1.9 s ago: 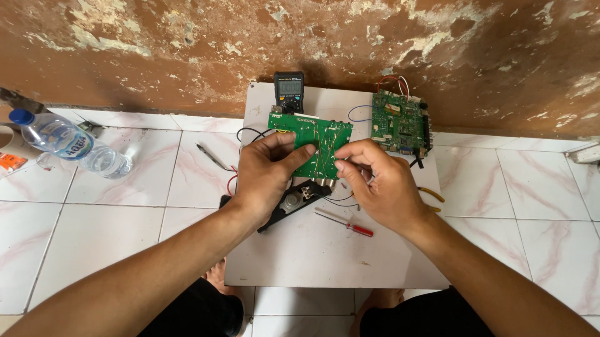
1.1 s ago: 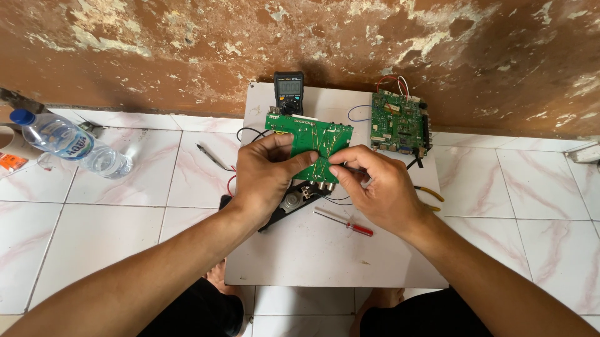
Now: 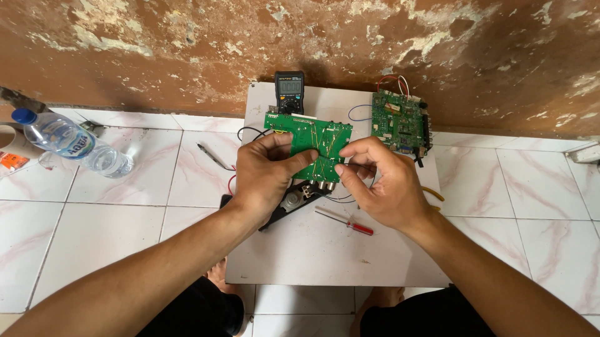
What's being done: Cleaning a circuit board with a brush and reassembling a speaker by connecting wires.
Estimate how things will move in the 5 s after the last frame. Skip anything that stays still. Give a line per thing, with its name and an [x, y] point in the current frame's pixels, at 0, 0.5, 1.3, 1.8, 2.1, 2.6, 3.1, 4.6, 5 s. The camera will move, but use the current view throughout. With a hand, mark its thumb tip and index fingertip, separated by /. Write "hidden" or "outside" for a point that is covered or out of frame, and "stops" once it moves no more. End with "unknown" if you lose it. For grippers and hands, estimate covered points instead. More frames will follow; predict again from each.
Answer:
notched green circuit board: [310, 145] [309, 144] [308, 143] [308, 142] [309, 143] [309, 143] [309, 143] [318, 156] [318, 150]
left hand: [318, 155]/[309, 142] [318, 154]/[307, 140] [318, 153]/[306, 140] [318, 153]/[305, 139] [319, 154]/[307, 140] [317, 154]/[306, 139] [319, 153]/[306, 138] [326, 170]/[317, 152] [317, 161]/[312, 147]
right hand: [339, 169]/[340, 157] [340, 168]/[341, 159] [340, 168]/[336, 162] [341, 169]/[337, 163] [340, 168]/[337, 163] [342, 166]/[337, 162] [344, 165]/[339, 161] [345, 161]/[345, 158] [349, 161]/[347, 156]

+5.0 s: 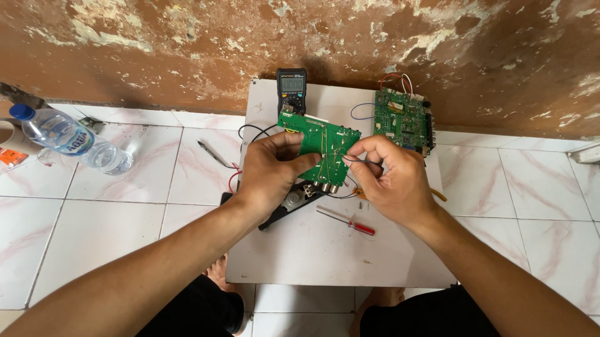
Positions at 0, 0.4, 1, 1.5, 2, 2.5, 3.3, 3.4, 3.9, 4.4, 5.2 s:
left hand: [319, 159]/[314, 145] [320, 157]/[314, 140] [320, 156]/[312, 138] [319, 154]/[311, 136] [320, 158]/[312, 138] [321, 156]/[313, 137] [326, 152]/[318, 139] [330, 151]/[322, 143] [337, 152]/[330, 147] [336, 150]/[329, 145] [329, 151]/[324, 147]
right hand: [351, 159]/[349, 154] [347, 159]/[345, 157] [346, 163]/[343, 147] [343, 162]/[333, 148] [345, 162]/[341, 143] [345, 156]/[352, 149] [350, 153]/[349, 152] [351, 151]/[349, 151] [350, 140]/[350, 145] [352, 136]/[347, 146] [353, 144]/[348, 150]

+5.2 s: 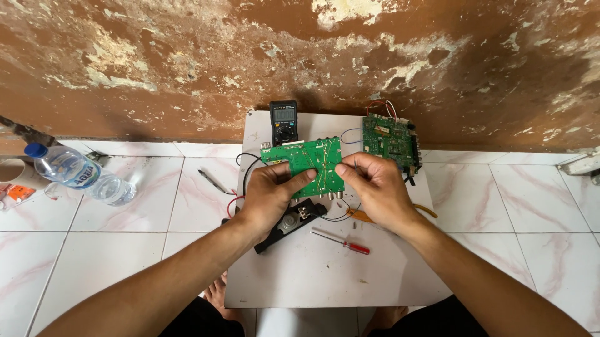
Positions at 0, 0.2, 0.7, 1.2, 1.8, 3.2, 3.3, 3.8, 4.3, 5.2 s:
notched green circuit board: [307, 167] [307, 167] [305, 169] [300, 171] [345, 145] [342, 155] stops
thin black wire: [348, 213] [347, 212] [346, 213] [343, 213] [346, 211] [348, 209] [349, 210] [348, 210] [350, 214] [335, 223]
left hand: [317, 176]/[313, 172] [316, 175]/[312, 169] [318, 176]/[314, 172] [315, 175]/[313, 172] [302, 216]/[289, 196] [321, 178]/[319, 174] [320, 181]/[320, 177] [334, 170]/[341, 165] [365, 198]/[350, 208] [289, 125]/[312, 132]
right hand: [339, 168]/[334, 174] [345, 164]/[336, 168] [338, 171]/[337, 172] [340, 169]/[338, 168] [369, 153]/[374, 161] [356, 159]/[361, 168] [361, 154]/[359, 162] [360, 148]/[352, 151] [371, 151]/[365, 160] [355, 142]/[342, 152]

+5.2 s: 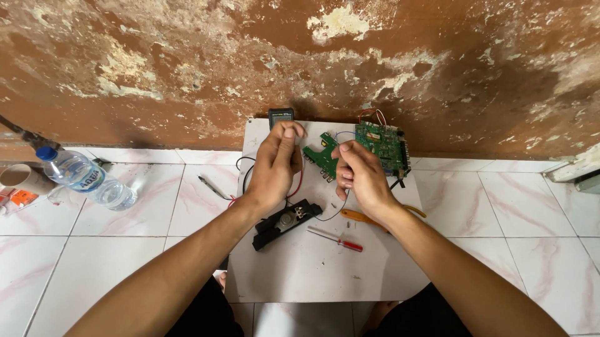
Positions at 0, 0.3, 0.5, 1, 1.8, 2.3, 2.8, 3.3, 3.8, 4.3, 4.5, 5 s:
thin black wire: [327, 219] [327, 217] [325, 217] [316, 217] [328, 208] [310, 208] [308, 212] [310, 221] [311, 223] [310, 223] [309, 224] [302, 231]
left hand: [285, 130]/[305, 136] [307, 143]/[319, 151] [317, 151]/[322, 154] [326, 159]/[328, 156] [295, 166]/[297, 165] [286, 161]/[295, 165] [294, 164]/[301, 169] [317, 191]/[319, 190] [317, 192]/[319, 188] [315, 193]/[317, 188] [317, 194]/[317, 189] [318, 198]/[317, 196]
right hand: [345, 147]/[333, 155] [340, 154]/[330, 159] [339, 159]/[329, 165] [332, 161]/[324, 169] [366, 217]/[362, 211] [366, 225]/[361, 218] [359, 220]/[360, 211] [328, 183]/[322, 177] [329, 185]/[326, 184] [335, 180]/[327, 184] [330, 186]/[326, 186] [329, 193]/[325, 195]

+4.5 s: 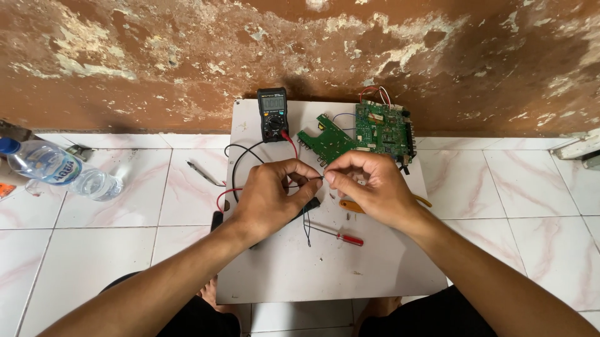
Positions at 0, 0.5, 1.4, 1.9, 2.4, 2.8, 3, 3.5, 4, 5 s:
thin black wire: [307, 220] [299, 228] [297, 228] [299, 224] [303, 220] [300, 220] [303, 218] [309, 217] [314, 215] [308, 214]
left hand: [316, 187]/[316, 180] [317, 191]/[316, 187] [314, 192]/[312, 187] [311, 187]/[312, 186] [313, 180]/[316, 182] [301, 171]/[305, 172] [303, 170]/[305, 170] [320, 176]/[320, 176] [322, 175]/[323, 173] [308, 177]/[310, 175]
right hand: [331, 178]/[326, 177] [329, 184]/[325, 187] [328, 187]/[323, 188] [328, 187]/[323, 190] [332, 179]/[327, 183] [373, 152]/[366, 155] [359, 167]/[353, 166] [336, 173]/[330, 173] [337, 170]/[331, 173] [356, 159]/[350, 160]

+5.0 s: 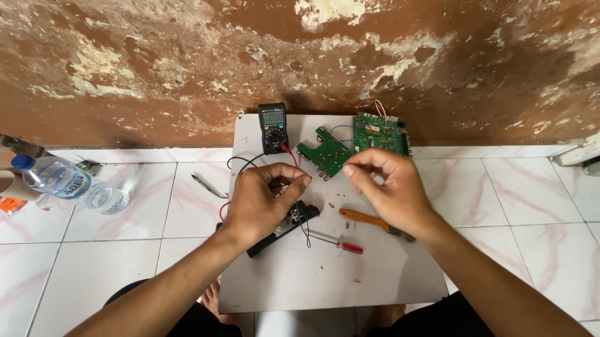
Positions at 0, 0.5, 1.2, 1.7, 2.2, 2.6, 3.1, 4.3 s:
thin black wire: [304, 223] [306, 223] [296, 220] [297, 222] [302, 223] [305, 220] [311, 212] [312, 213]
red-handled screwdriver: [337, 243] [337, 243] [327, 240] [340, 189] [327, 194] [327, 182] [339, 164] [352, 158]
left hand: [303, 187]/[306, 185] [309, 188]/[311, 188] [294, 183]/[297, 182] [299, 184]/[301, 182] [307, 185]/[308, 183] [306, 178]/[309, 176] [306, 165]/[309, 164] [307, 168]/[311, 166]
right hand: [349, 169]/[344, 170] [329, 177]/[324, 180] [335, 240]/[337, 246] [345, 195]/[334, 191] [323, 182]/[314, 173] [324, 171]/[318, 168] [340, 157]/[330, 153] [358, 149]/[352, 143]

